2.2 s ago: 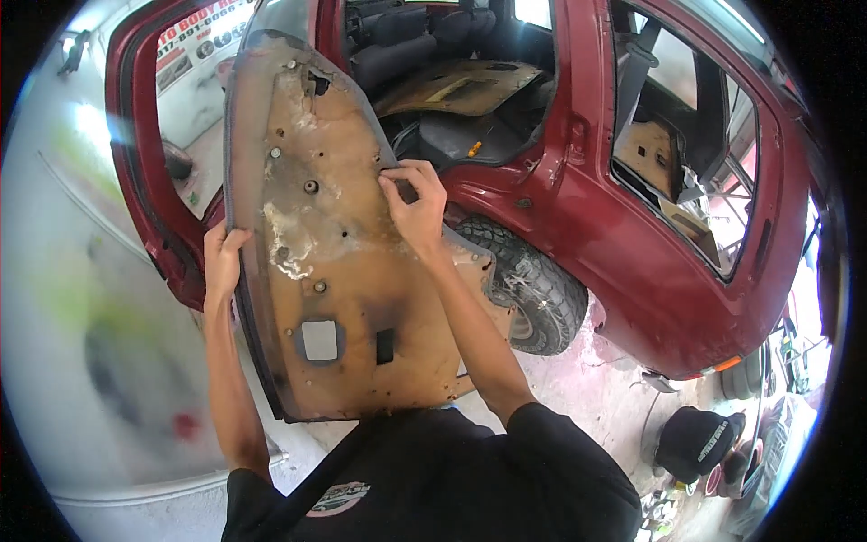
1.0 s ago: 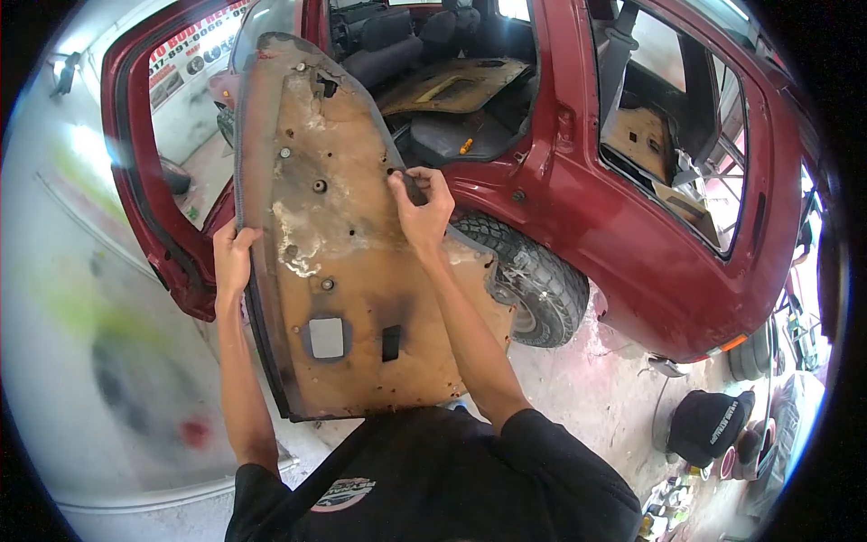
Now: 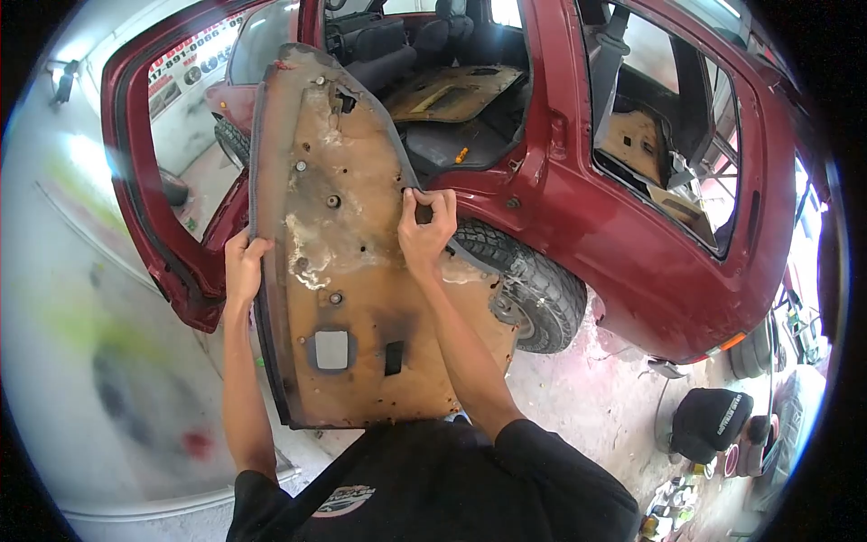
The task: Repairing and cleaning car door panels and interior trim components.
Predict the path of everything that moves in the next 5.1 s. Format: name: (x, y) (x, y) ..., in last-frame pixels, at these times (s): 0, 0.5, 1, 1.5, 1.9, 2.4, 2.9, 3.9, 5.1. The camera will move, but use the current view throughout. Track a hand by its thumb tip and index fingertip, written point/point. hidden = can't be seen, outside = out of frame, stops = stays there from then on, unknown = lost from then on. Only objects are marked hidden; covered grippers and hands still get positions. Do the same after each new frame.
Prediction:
brown-backed door trim panel with grey edge: (359, 266) (360, 264) (363, 265) (373, 272) (396, 266) (454, 260) (501, 357) (531, 349) (511, 354)
light purple cloth: hidden hidden hidden (469, 399) (342, 319) (313, 261) (417, 142) (485, 156) (485, 156)
round orange panel clip: (409, 192) (403, 192) (409, 194) (411, 196) (444, 201) hidden hidden hidden hidden
left hand: (264, 241)/(268, 243) (263, 242)/(264, 245) (241, 215)/(237, 223) (462, 392)/(467, 385) (315, 309)/(315, 299) (288, 232)/(292, 228) (402, 107)/(401, 105) (508, 310)/(505, 319) (471, 228)/(474, 225)
right hand: (411, 193)/(418, 199) (402, 224)/(421, 220) (415, 226)/(436, 236) (434, 219)/(439, 237) (453, 233)/(465, 247) (494, 327)/(514, 342) (517, 399)/(533, 429) (524, 428)/(534, 452) (508, 409)/(522, 410)

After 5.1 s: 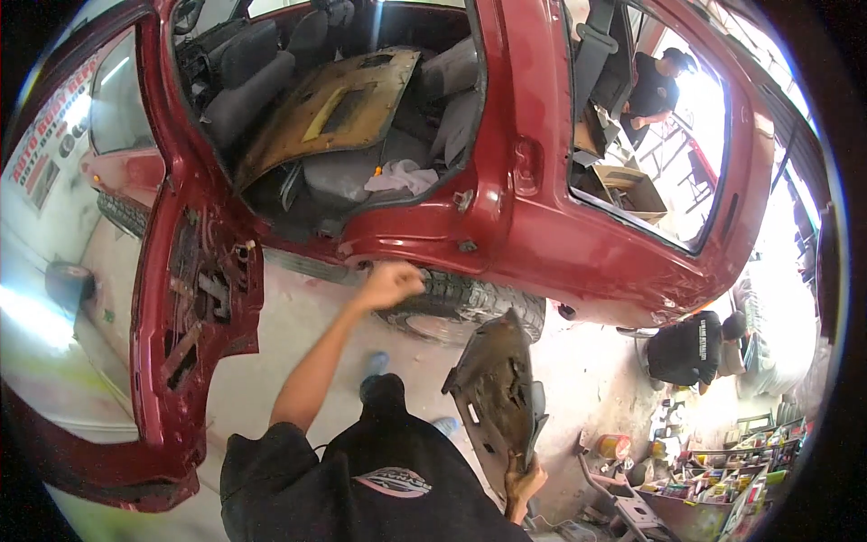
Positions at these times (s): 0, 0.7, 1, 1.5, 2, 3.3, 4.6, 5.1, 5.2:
brown-backed door trim panel with grey edge: (497, 400) (435, 375) (425, 360) (411, 361) (409, 354) (414, 355) (410, 354) (406, 334) (413, 330)
small orange panel clip: hidden (333, 144) (334, 148) (334, 147) (337, 152) (337, 149) (310, 144) hidden hidden
left hand: (418, 287)/(419, 279) (334, 154)/(333, 150) (335, 153)/(328, 154) (330, 147)/(332, 148) (335, 155)/(334, 151) (335, 146)/(328, 149) (314, 141)/(312, 145) (311, 245)/(311, 243) (315, 271)/(314, 268)
right hand: (514, 455)/(527, 449) (447, 432)/(464, 424) (439, 418)/(457, 403) (432, 417)/(447, 395) (430, 409)/(445, 389) (432, 417)/(448, 398) (430, 408)/(449, 388) (439, 392)/(455, 380) (444, 386)/(460, 377)

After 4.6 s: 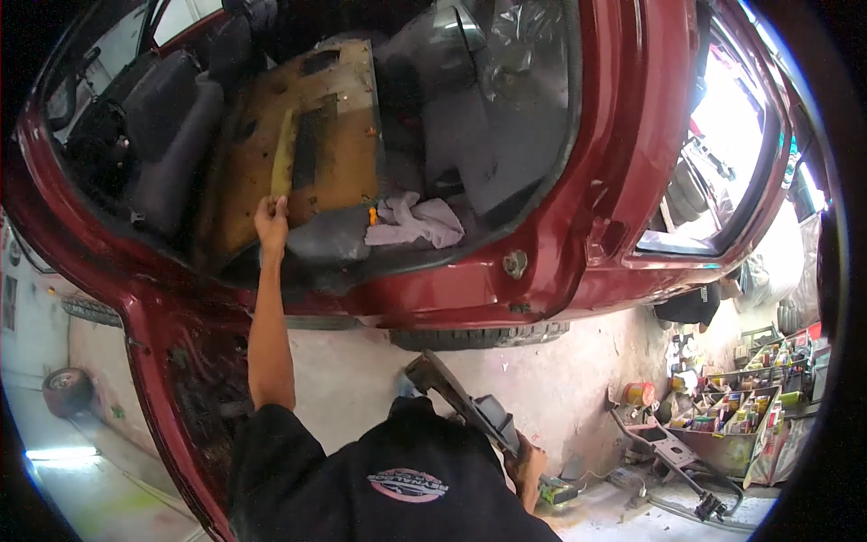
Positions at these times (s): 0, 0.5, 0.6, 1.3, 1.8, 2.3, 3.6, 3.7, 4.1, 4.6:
brown-backed door trim panel with grey edge: (467, 406) (461, 393) (469, 391) (603, 389) (560, 381) (544, 408) (546, 371) (543, 375) (597, 508) (562, 497)
round orange panel clip: hidden hidden hidden (643, 419) (696, 367) (727, 372) (627, 375) (624, 377) (664, 481) (660, 468)
small orange panel clip: (278, 202) hidden hidden hidden hidden hidden hidden hidden hidden (516, 532)
left hand: (282, 197)/(280, 201) (325, 327)/(323, 325) (340, 355)/(337, 351) (357, 436)/(356, 427) (277, 431)/(282, 405) (228, 425)/(237, 400) (232, 430)/(245, 420) (236, 436)/(250, 431) (294, 496)/(288, 483) (509, 537)/(511, 531)
right hand: (503, 452)/(514, 429) (510, 439)/(520, 423) (515, 435)/(525, 420) (612, 440)/(614, 429) (658, 494)/(660, 470) (680, 490)/(673, 456) (659, 493)/(643, 467) (654, 493)/(637, 466) (651, 499)/(637, 472) (646, 485)/(628, 455)

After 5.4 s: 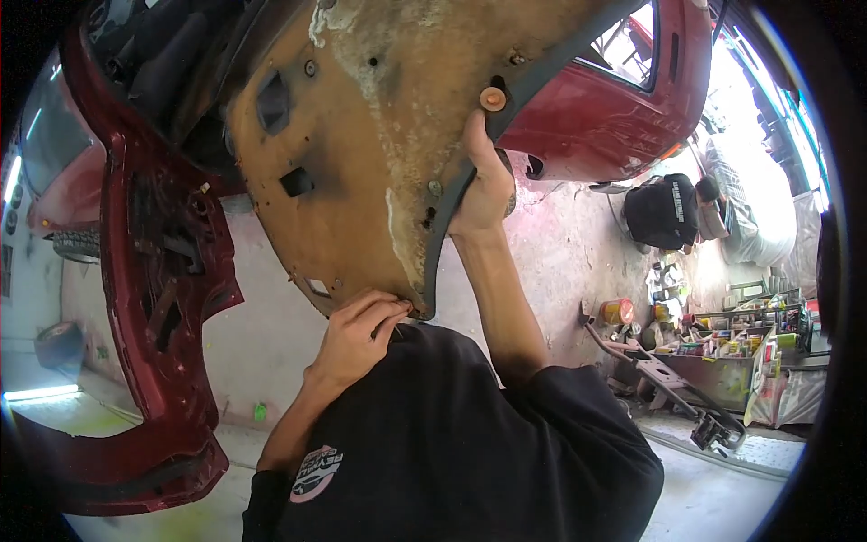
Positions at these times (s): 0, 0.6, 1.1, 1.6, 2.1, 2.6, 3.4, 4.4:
brown-backed door trim panel with grey edge: (373, 115) (363, 113) (358, 111) (359, 129) (359, 153) (351, 149) (341, 142) (338, 137)
round orange panel clip: (493, 99) (478, 97) (464, 102) (459, 100) (471, 94) (452, 97) (431, 102) (419, 107)
small orange panel clip: (409, 306) (405, 304) (400, 312) (399, 314) (403, 314) (390, 320) (392, 316) hidden
left hand: (403, 314)/(403, 309) (403, 306)/(394, 306) (398, 308)/(386, 318) (397, 316)/(390, 320) (399, 316)/(390, 316) (386, 322)/(379, 332) (391, 314)/(381, 326) (384, 328)/(377, 323)
right hand: (478, 114)/(434, 90) (465, 112)/(421, 92) (437, 125)/(421, 91) (429, 129)/(421, 95) (455, 115)/(417, 99) (435, 117)/(416, 90) (411, 125)/(400, 93) (390, 140)/(390, 105)

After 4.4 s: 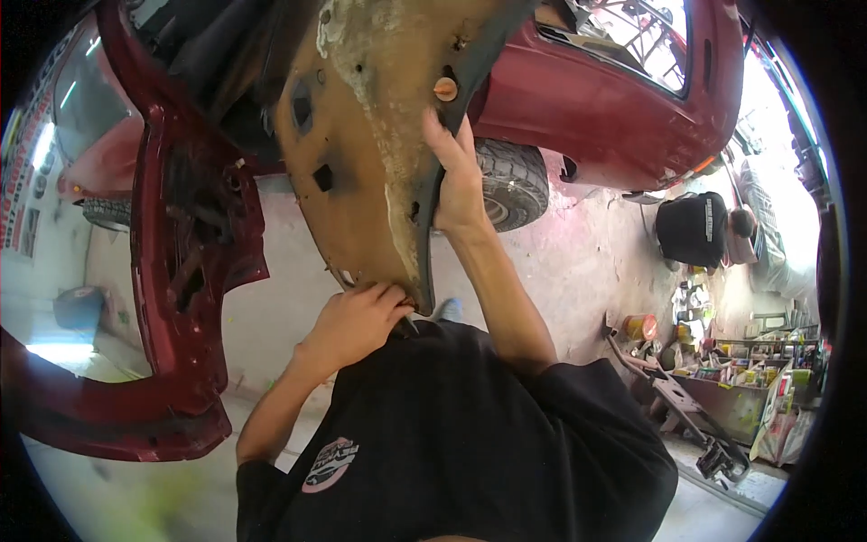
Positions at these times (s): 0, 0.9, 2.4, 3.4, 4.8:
brown-backed door trim panel with grey edge: (368, 115) (363, 122) (375, 95) (392, 99) (400, 129)
round orange panel clip: (446, 89) (439, 91) (470, 95) (517, 126) hidden
small orange panel clip: hidden hidden (424, 299) (442, 299) (454, 302)
left hand: (401, 308)/(394, 302) (409, 316)/(397, 315) (294, 254)/(299, 260) (225, 254)/(240, 236) (221, 240)/(242, 238)
right hand: (416, 118)/(419, 87) (413, 120)/(416, 87) (459, 112)/(425, 99) (501, 116)/(508, 94) (582, 139)/(569, 134)

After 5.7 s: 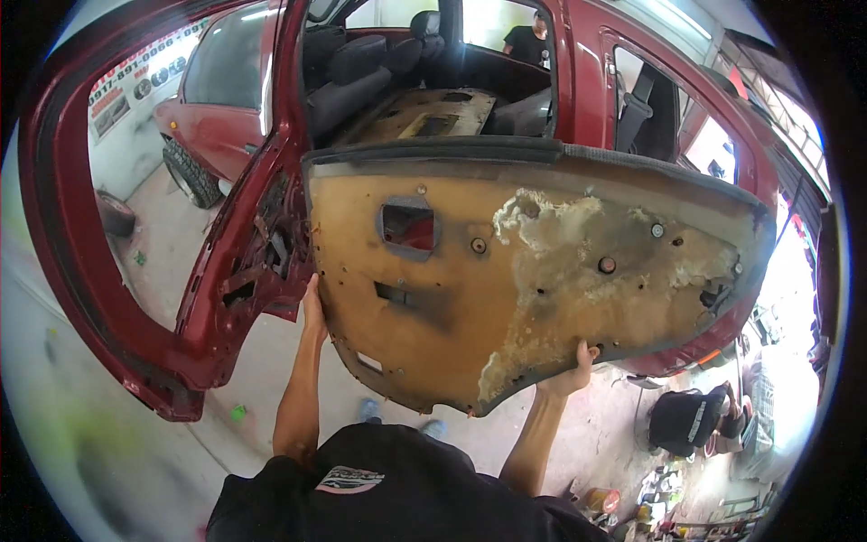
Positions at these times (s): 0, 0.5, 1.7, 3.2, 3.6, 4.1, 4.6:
brown-backed door trim panel with grey edge: (515, 271) (513, 271) (504, 188) (384, 470) (383, 447) (374, 403) (381, 333)
round orange panel clip: (593, 352) (600, 332) hidden hidden hidden hidden hidden
small orange panel clip: (470, 412) (485, 431) hidden hidden hidden hidden hidden
left hand: (314, 274)/(326, 274) (329, 305)/(345, 310) (555, 290)/(505, 223) (443, 540)/outside (416, 527)/(395, 529) (418, 445)/(412, 455) (385, 344)/(387, 364)
right hand: (579, 350)/(583, 321) (577, 333)/(581, 309) (467, 332)/(524, 279) (408, 327)/(382, 359) (378, 362)/(367, 390) (375, 361)/(366, 374) (383, 347)/(380, 374)

